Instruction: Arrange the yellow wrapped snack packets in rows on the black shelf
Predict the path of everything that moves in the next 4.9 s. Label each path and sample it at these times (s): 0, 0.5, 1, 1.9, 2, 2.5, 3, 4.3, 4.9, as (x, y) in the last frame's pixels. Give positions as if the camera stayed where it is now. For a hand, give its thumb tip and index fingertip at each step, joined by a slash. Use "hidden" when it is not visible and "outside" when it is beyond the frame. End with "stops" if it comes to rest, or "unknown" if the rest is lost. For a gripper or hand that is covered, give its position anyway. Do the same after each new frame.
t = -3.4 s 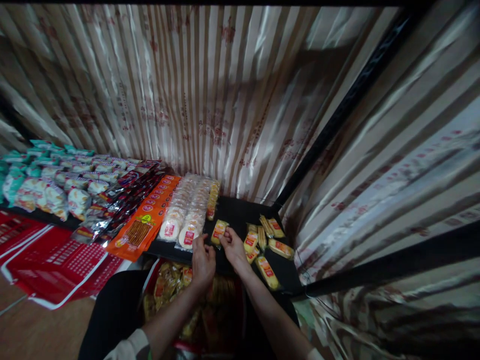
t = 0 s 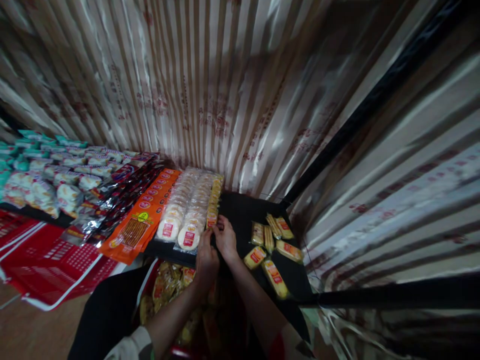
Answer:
yellow wrapped snack packet: (254, 258) (254, 258) (254, 258) (241, 254) (235, 249) (211, 230) stops
yellow wrapped snack packet: (276, 279) (276, 279) (276, 279) (276, 279) (276, 279) (276, 279) (276, 279) (255, 261) (242, 228)
left hand: (211, 249)/(213, 230) (210, 249)/(212, 229) (224, 253)/(227, 244) (236, 267)/(237, 262) (230, 261)/(230, 255) (209, 253)/(212, 239) (208, 253)/(212, 235) (242, 264)/(249, 247) (240, 232)/(241, 220)
right hand: (215, 226)/(217, 217) (214, 224)/(216, 223) (239, 244)/(234, 236) (248, 265)/(251, 251) (241, 260)/(241, 250) (218, 237)/(216, 230) (216, 238)/(214, 233) (257, 269)/(254, 252) (248, 236)/(248, 225)

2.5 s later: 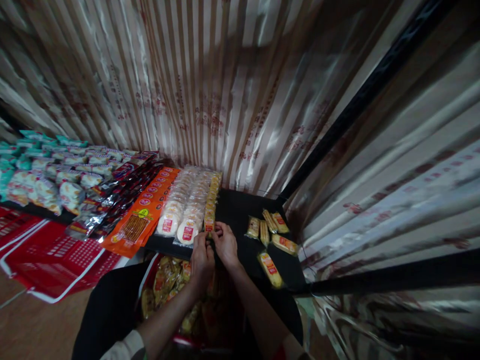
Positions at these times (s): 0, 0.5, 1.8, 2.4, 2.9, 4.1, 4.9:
yellow wrapped snack packet: (270, 269) (270, 269) (249, 252) (237, 222) (237, 192) (226, 183) (226, 184)
left hand: (208, 246)/(210, 233) (207, 247)/(210, 229) (238, 256)/(246, 240) (237, 226)/(238, 215) (241, 200)/(240, 194) (231, 188)/(234, 188) (250, 234)/(247, 233)
right hand: (216, 232)/(214, 225) (214, 232)/(213, 228) (253, 260)/(250, 244) (245, 230)/(245, 220) (237, 196)/(237, 194) (233, 191)/(234, 185) (267, 232)/(259, 224)

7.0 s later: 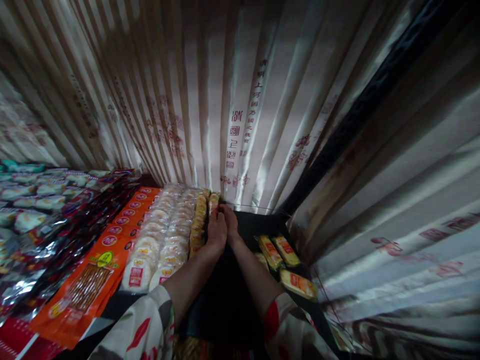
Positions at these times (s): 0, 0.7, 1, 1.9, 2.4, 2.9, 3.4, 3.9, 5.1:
yellow wrapped snack packet: (262, 261) (262, 261) (256, 264) (250, 280) (240, 265) (222, 222) (213, 215) stops
yellow wrapped snack packet: (270, 252) (270, 252) (270, 252) (270, 252) (270, 252) (270, 252) (270, 252) (270, 252) (249, 253)
right hand: (220, 213)/(217, 208) (235, 227)/(231, 220) (265, 261)/(256, 253) (266, 301)/(258, 276) (247, 274)/(243, 262) (227, 230)/(224, 228) (218, 223)/(217, 219) (217, 219)/(217, 217) (256, 261)/(246, 240)

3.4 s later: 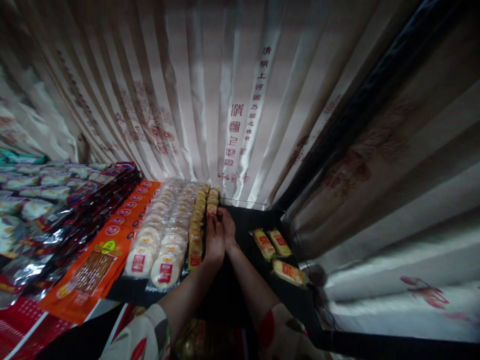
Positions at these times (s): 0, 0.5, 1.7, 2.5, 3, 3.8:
yellow wrapped snack packet: (264, 244) (264, 244) (244, 243) (227, 221) (212, 210) (210, 207)
left hand: (218, 223)/(213, 215) (219, 217)/(215, 208) (235, 239)/(234, 235) unknown
right hand: (216, 216)/(215, 212) (215, 213)/(215, 211) (251, 251)/(242, 231) (230, 228)/(234, 212) (216, 214)/(217, 200) (217, 211)/(218, 201)

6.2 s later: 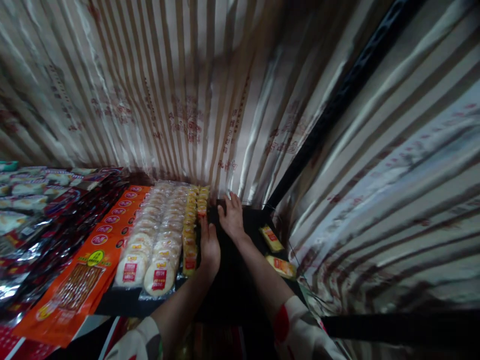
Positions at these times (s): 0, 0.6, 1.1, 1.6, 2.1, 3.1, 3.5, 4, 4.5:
yellow wrapped snack packet: (271, 238) (265, 235) (228, 236) (218, 234) (203, 220) stops
yellow wrapped snack packet: (280, 266) (280, 266) (280, 266) (280, 266) (280, 266) (280, 266) (283, 275) (246, 279) (241, 278)
left hand: (211, 226)/(208, 217) (243, 274)/(240, 258) (220, 251)/(221, 240) (218, 252)/(215, 240) (210, 239)/(206, 230) (208, 236)/(205, 225) (220, 246)/(219, 236) (235, 287)/(237, 278) (231, 289)/(235, 283)
right hand: (223, 206)/(225, 196) (267, 240)/(261, 227) (225, 246)/(231, 226) (219, 240)/(219, 231) (206, 226)/(206, 220) (218, 234)/(216, 220) (270, 270)/(265, 254) (246, 302)/(231, 271) (242, 278)/(246, 262)

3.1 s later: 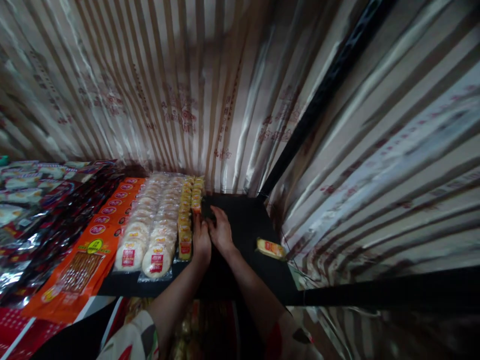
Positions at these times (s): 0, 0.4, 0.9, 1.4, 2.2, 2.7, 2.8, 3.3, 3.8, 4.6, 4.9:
yellow wrapped snack packet: (271, 248) (273, 256) (237, 260) (233, 259) (199, 216) (195, 215) stops
left hand: (203, 222)/(200, 213) (213, 231)/(213, 223) (228, 267)/(230, 259) (224, 269)/(227, 264) (208, 237)/(204, 225) (205, 238)/(204, 227) (206, 237)/(205, 227) (206, 237)/(205, 225) (205, 263)/(202, 244) (196, 259)/(203, 251) (195, 260)/(198, 248)
right hand: (212, 221)/(210, 208) (261, 251)/(257, 238) (237, 279)/(224, 253) (234, 259)/(238, 245) (204, 221)/(203, 213) (204, 220)/(200, 211) (204, 221)/(199, 211) (205, 224)/(199, 213) (199, 222)/(200, 215) stops

